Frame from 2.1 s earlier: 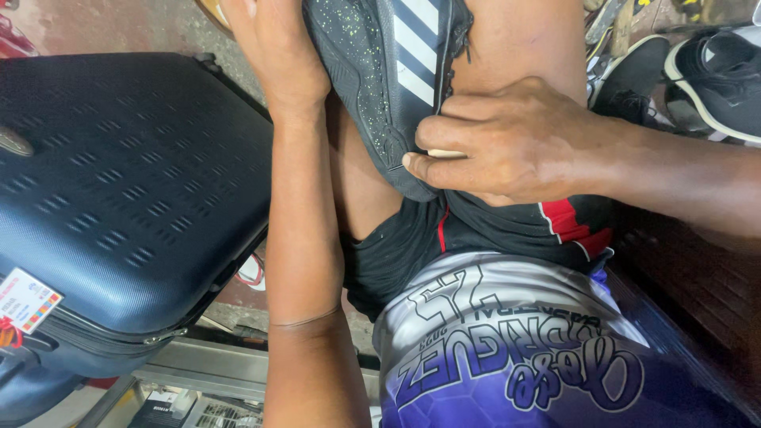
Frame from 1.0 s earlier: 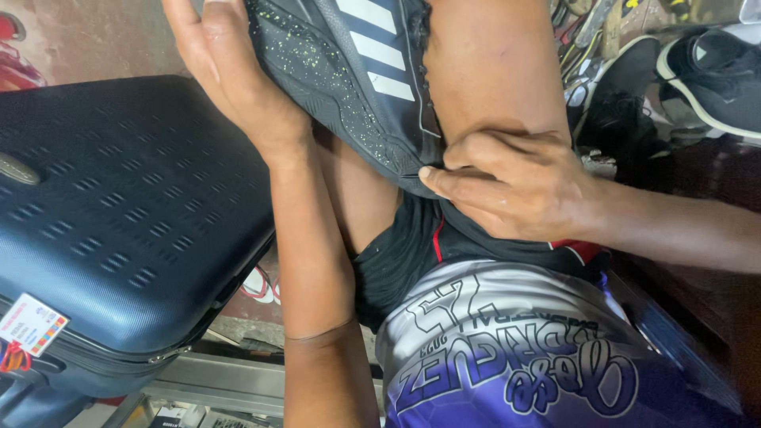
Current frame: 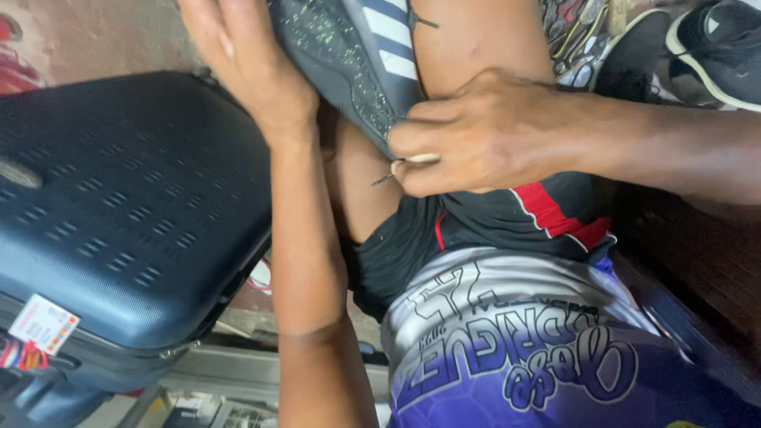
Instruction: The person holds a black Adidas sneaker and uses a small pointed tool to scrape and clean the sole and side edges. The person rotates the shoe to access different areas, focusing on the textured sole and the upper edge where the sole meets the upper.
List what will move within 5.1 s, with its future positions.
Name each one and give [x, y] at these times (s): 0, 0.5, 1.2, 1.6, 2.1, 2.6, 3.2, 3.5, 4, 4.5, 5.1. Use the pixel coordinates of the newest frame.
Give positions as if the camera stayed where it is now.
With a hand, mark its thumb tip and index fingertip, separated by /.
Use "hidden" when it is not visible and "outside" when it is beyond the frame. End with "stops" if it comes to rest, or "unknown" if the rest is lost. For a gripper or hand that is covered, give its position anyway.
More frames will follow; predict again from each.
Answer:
black Adidas sneaker with white stripes: [350, 65] [344, 63] [341, 50] [339, 51] [339, 49] [337, 48] [339, 49] [339, 50] [344, 50] [347, 51] [351, 58]
scraping tool with pale wooden handle: [419, 158] [458, 176] [448, 162] [447, 163] [445, 164] [444, 162] [441, 160] [441, 159] [438, 155] stops
right hand: [430, 178]/[414, 173] [453, 188]/[447, 162] [455, 189]/[433, 164] [456, 191]/[433, 163] [453, 187]/[428, 162] [450, 184]/[426, 160] [447, 181]/[425, 156] [448, 181]/[424, 154] [442, 180]/[420, 151] [441, 182]/[416, 147] [437, 188]/[413, 154]

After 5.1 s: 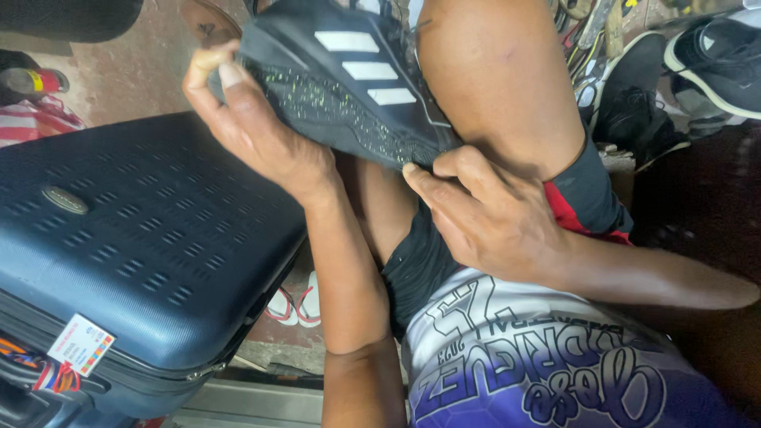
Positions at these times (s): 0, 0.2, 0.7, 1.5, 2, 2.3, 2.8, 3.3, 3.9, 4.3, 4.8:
black Adidas sneaker with white stripes: [348, 87] [335, 113] [343, 113] [348, 107] [339, 110] [340, 110] [341, 104] [343, 104] [351, 117] stops
scraping tool with pale wooden handle: [428, 170] [436, 183] [435, 183] [420, 176] [417, 177] [418, 178] [415, 174] [411, 174] [417, 184] [411, 181] [407, 173]
left hand: [223, 90]/[242, 61] [216, 134]/[235, 103] [205, 149]/[242, 108] [207, 147]/[244, 108] [198, 162]/[238, 121] [197, 159]/[236, 124] [204, 153]/[235, 123] [212, 153]/[239, 123] [214, 165]/[240, 132] [215, 171]/[242, 138] [222, 167]/[252, 138]
right hand: [436, 200]/[409, 170] [447, 213]/[417, 188] [444, 206]/[416, 181] [429, 204]/[400, 173] [426, 206]/[397, 176] [415, 193]/[401, 176] [415, 191]/[396, 171] [411, 192]/[391, 167] [429, 215]/[398, 183] [416, 207]/[390, 181] [417, 202]/[387, 170]

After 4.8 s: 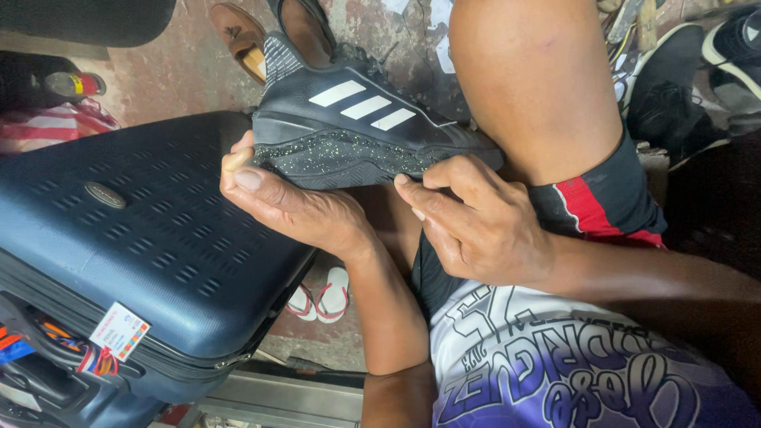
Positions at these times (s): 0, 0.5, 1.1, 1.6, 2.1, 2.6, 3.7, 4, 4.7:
black Adidas sneaker with white stripes: [363, 124] [368, 126] [372, 128] [378, 133] [373, 134] [369, 131] [359, 136] [360, 136] [369, 97]
scraping tool with pale wooden handle: [420, 182] [422, 186] [424, 186] [418, 186] [425, 193] [417, 189] [428, 184] [399, 191] outside
left hand: [242, 178]/[270, 148] [244, 175]/[264, 145] [250, 180]/[264, 145] [255, 187]/[273, 149] [240, 185]/[260, 146] [240, 186]/[261, 146] [240, 189]/[266, 140] [254, 189]/[274, 142] [341, 114]/[290, 98]
right hand: [430, 210]/[400, 179] [431, 210]/[403, 180] [433, 214]/[404, 181] [428, 214]/[400, 180] [434, 227]/[406, 188] [430, 226]/[400, 185] [432, 201]/[398, 187] [420, 205]/[380, 197] outside

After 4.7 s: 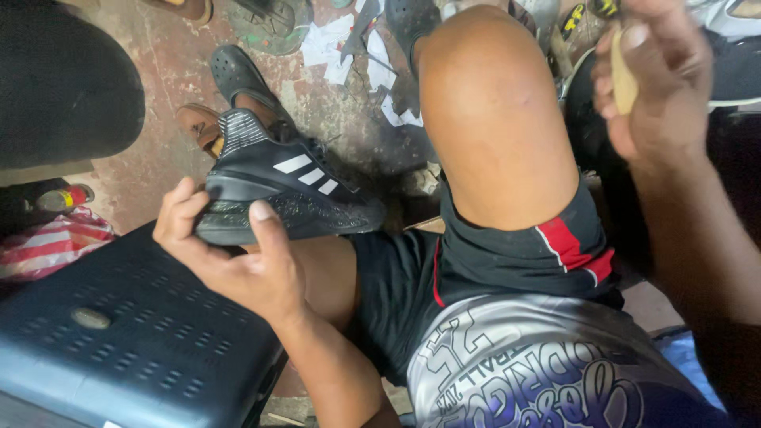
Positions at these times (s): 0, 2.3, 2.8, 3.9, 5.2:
black Adidas sneaker with white stripes: [283, 190] hidden [263, 143] [289, 192] [320, 258]
right hand: [628, 38]/[616, 25] [507, 18]/[507, 11] outside [409, 229]/[379, 201] [423, 214]/[398, 241]

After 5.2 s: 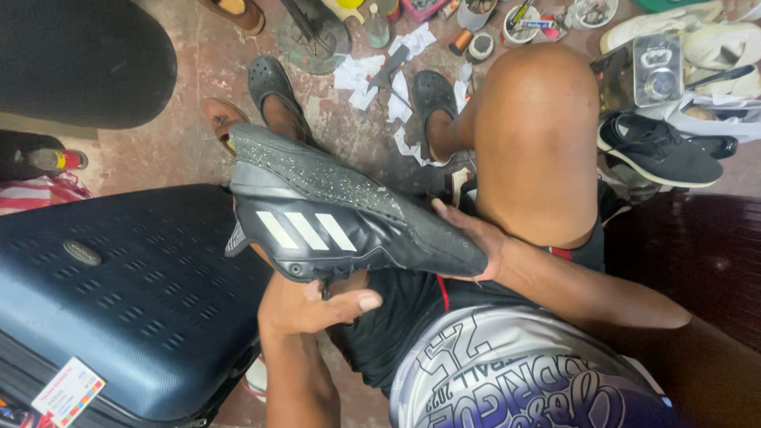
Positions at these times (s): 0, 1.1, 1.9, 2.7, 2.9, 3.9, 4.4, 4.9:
black Adidas sneaker with white stripes: [345, 214] [342, 264] [321, 226] [303, 215] [301, 192] [332, 175] [338, 170] [316, 150]
long needle awl with brown wooden handle: hidden [448, 237] [438, 239] [601, 127] hidden hidden hidden hidden
left hand: [377, 293]/[366, 251] [335, 326]/[316, 247] [371, 279]/[350, 242] [330, 251]/[280, 216] [326, 204]/[269, 179] [347, 187]/[303, 148] [340, 182]/[305, 156] [345, 167]/[320, 151]
right hand: [440, 203]/[411, 225] [442, 249]/[457, 230] [420, 256]/[405, 233] [605, 107]/[585, 90] [518, 133]/[513, 122] [486, 98]/[489, 89] unknown

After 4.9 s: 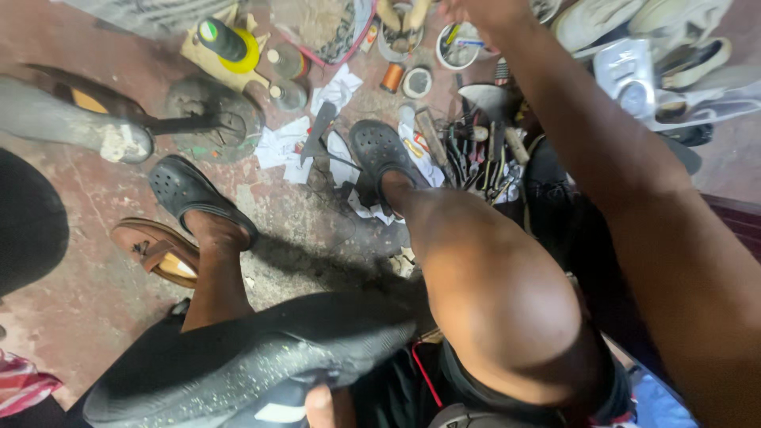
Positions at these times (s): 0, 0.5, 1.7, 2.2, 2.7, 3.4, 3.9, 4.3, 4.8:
black Adidas sneaker with white stripes: [250, 363] outside outside outside outside outside outside outside outside
scraping tool with pale wooden handle: hidden [494, 388] outside outside outside outside outside outside outside
left hand: [290, 372]/[255, 353] outside/[300, 400] outside/[342, 421] outside/[349, 409] outside/[351, 403] [367, 419]/[360, 406] [371, 423]/[368, 398] outside/[363, 403] [371, 426]/[365, 397]

